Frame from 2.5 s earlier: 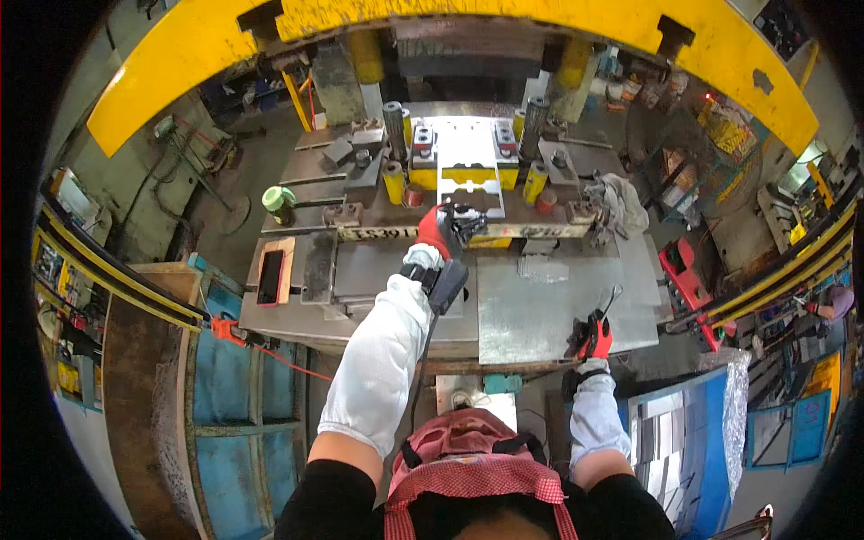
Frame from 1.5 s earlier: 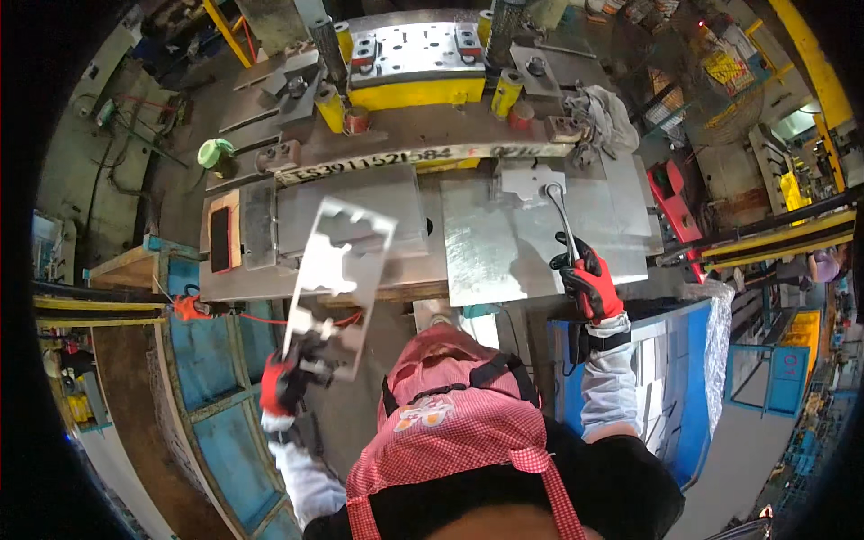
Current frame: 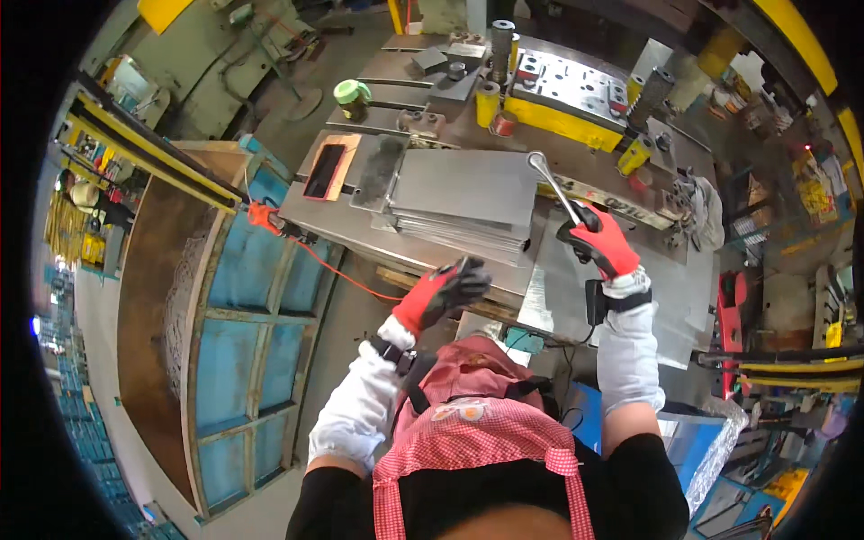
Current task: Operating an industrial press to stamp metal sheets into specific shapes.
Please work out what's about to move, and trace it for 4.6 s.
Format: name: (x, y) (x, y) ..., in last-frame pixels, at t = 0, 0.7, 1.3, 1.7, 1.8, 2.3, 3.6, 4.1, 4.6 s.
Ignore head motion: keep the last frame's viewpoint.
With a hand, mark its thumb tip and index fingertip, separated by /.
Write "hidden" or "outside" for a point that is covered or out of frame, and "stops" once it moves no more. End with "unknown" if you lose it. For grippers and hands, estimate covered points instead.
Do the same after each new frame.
metal magnetic pickup tool: (562, 194) (560, 315) (583, 201) (584, 197) (583, 196) (649, 239) (653, 295) stops
rectangular metal sheet: (466, 186) (490, 205) (566, 116) (569, 115) (569, 115) (568, 114) (567, 112) (573, 113) (562, 150)
left hand: (464, 266)/(483, 268) (481, 248)/(486, 241) (532, 126)/(536, 126) (538, 143)/(550, 152) (540, 143)/(550, 151) (544, 138)/(557, 140) (542, 135)/(558, 138) (541, 134)/(555, 139) (536, 138)/(549, 144)
right hand: (570, 231)/(567, 215) (579, 357)/(575, 317) (585, 237)/(578, 218) (594, 231)/(584, 211) (592, 233)/(583, 212) (636, 274)/(640, 251) (637, 302)/(645, 295) stops

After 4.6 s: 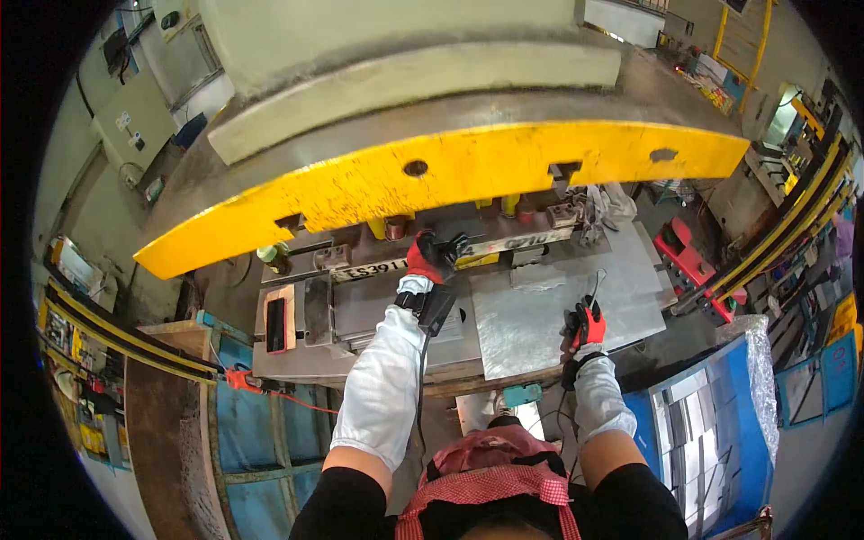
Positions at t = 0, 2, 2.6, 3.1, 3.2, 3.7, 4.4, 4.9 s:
metal magnetic pickup tool: (594, 294) (572, 296) (597, 300) stops
rectangular metal sheet: (456, 225) (439, 187) (436, 181) (445, 177) stops
left hand: (428, 229)/(441, 227) (426, 214)/(435, 216) (417, 212)/(436, 205) (390, 368)/(372, 351) (396, 372)/(379, 354) stops
right hand: (581, 307)/(586, 298) (568, 314)/(565, 304) (590, 316)/(586, 309) stops

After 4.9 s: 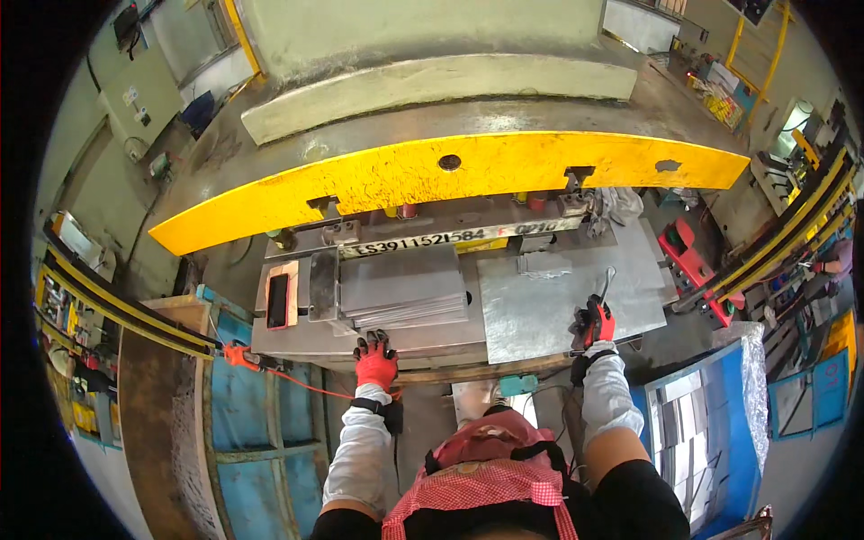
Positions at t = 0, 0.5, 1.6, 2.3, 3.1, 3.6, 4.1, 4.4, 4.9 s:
metal magnetic pickup tool: (603, 290) (605, 291) (483, 146) (584, 276) (521, 306) (515, 224) (486, 174) (504, 174) (606, 293)
rectangular metal sheet: (456, 158) (456, 158) (449, 167) (413, 193) (437, 312) (472, 228) (452, 180) (455, 179) (459, 176)
left hand: (397, 355)/(383, 338) (396, 354)/(383, 337) (449, 194)/(468, 197) (383, 248)/(377, 234) (404, 267)/(407, 244) (399, 196)/(437, 196) (439, 223)/(461, 219) (439, 222)/(461, 216) (447, 219)/(464, 215)
right hand: (594, 302)/(593, 298) (594, 302)/(593, 299) (483, 162)/(476, 155) (583, 302)/(580, 287) (561, 337)/(545, 291) (529, 254)/(518, 234) (488, 189)/(488, 189) (502, 189)/(500, 182) (593, 310)/(604, 297)

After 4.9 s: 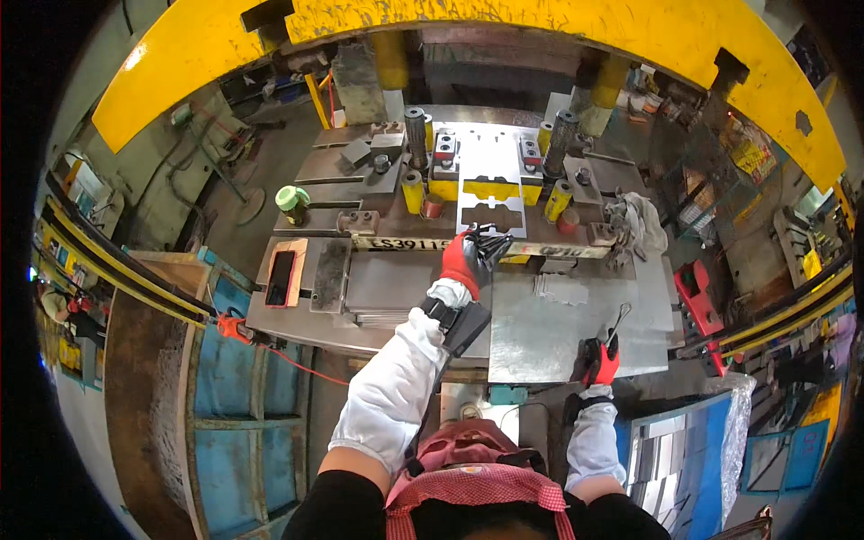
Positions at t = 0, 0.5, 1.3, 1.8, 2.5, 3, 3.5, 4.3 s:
metal magnetic pickup tool: (616, 327) (619, 325) (623, 327) (619, 322) (617, 325) (524, 166) (574, 304) (613, 316)
rectangular metal sheet: (490, 181) (488, 179) (501, 180) (494, 215) (489, 183) (489, 183) (390, 339) hidden
small stamped metal piece: hidden hidden hidden hidden (489, 158) (491, 151) (540, 272) (557, 287)
left hand: (471, 226)/(490, 225) (470, 222)/(485, 223) (479, 219)/(497, 221) (492, 238)/(496, 226) (474, 220)/(492, 225) (477, 233)/(489, 228) (332, 411)/(330, 394) (273, 395)/(284, 384)
right hand: (600, 342)/(613, 330) (600, 337)/(601, 338) (605, 340)/(611, 334) (598, 338)/(606, 328) (604, 342)/(611, 330) (522, 198)/(521, 188) (581, 342)/(576, 314) (601, 335)/(601, 319)

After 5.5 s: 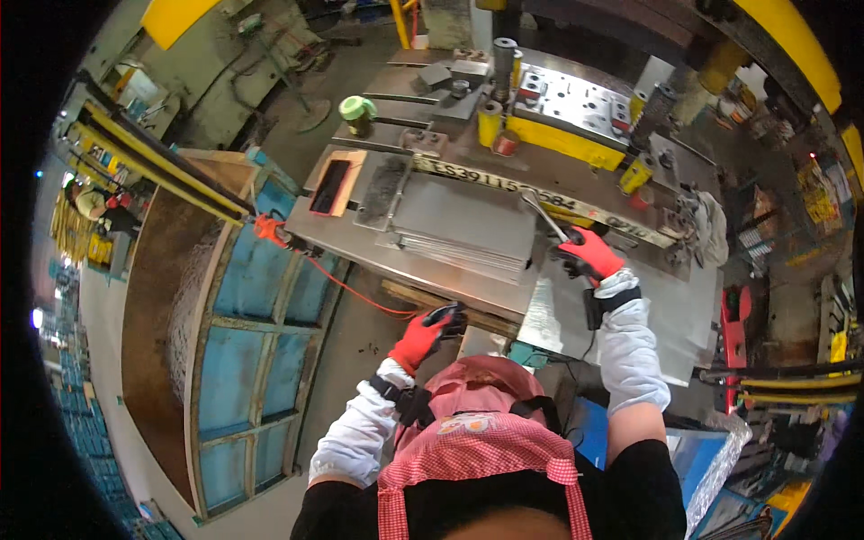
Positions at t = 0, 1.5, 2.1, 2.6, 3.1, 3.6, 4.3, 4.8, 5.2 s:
metal magnetic pickup tool: (551, 223) (603, 226) (659, 318) (659, 327) (657, 326) (659, 325) (658, 326) (658, 324) (597, 128)
rectangular metal sheet: (466, 216) (564, 136) (567, 134) (564, 133) (563, 132) (566, 133) (565, 133) (568, 135) (555, 137)
left hand: (443, 316)/(448, 307) (539, 168)/(557, 171) (539, 160)/(553, 162) (536, 157)/(549, 158) (535, 155)/(550, 157) (536, 156)/(551, 159) (533, 155)/(546, 157) (539, 158)/(554, 158) (540, 158)/(552, 158)
right hand: (554, 250)/(553, 238) (608, 262)/(602, 258) (638, 324)/(651, 316) (643, 329)/(646, 325) (641, 329)/(645, 325) (644, 328)/(643, 330) (645, 327)/(644, 328) (636, 332)/(653, 321) (609, 159)/(609, 143)

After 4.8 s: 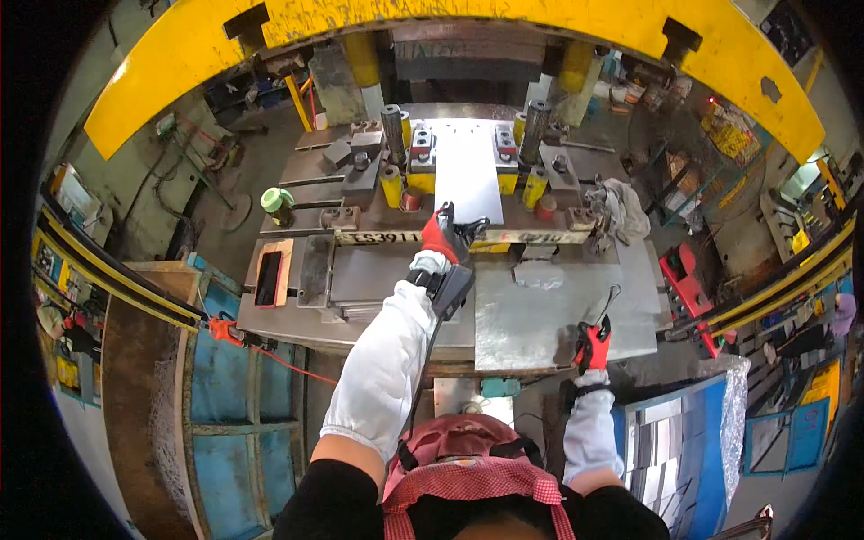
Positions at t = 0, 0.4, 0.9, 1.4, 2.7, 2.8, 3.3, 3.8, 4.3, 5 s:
metal magnetic pickup tool: (605, 309) (490, 157) (574, 254) (562, 299) (608, 313) (607, 313) (608, 313) (607, 311) (604, 310) (590, 265)
small stamped metal piece: hidden (455, 133) (541, 215) (536, 273) stops
left hand: (446, 200)/(460, 196) (447, 200)/(459, 197) (442, 207)/(452, 202) (440, 187)/(451, 182) (389, 357)/(382, 329) (389, 357)/(383, 329) (390, 356)/(383, 333) stops
right hand: (587, 324)/(600, 309) (507, 181)/(505, 167) (572, 282)/(569, 260) (559, 319)/(558, 305) (596, 325)/(596, 316) (595, 325)/(596, 316) (597, 322)/(594, 322) (595, 324)/(596, 316) (593, 322)/(595, 316) (575, 299)/(583, 275)

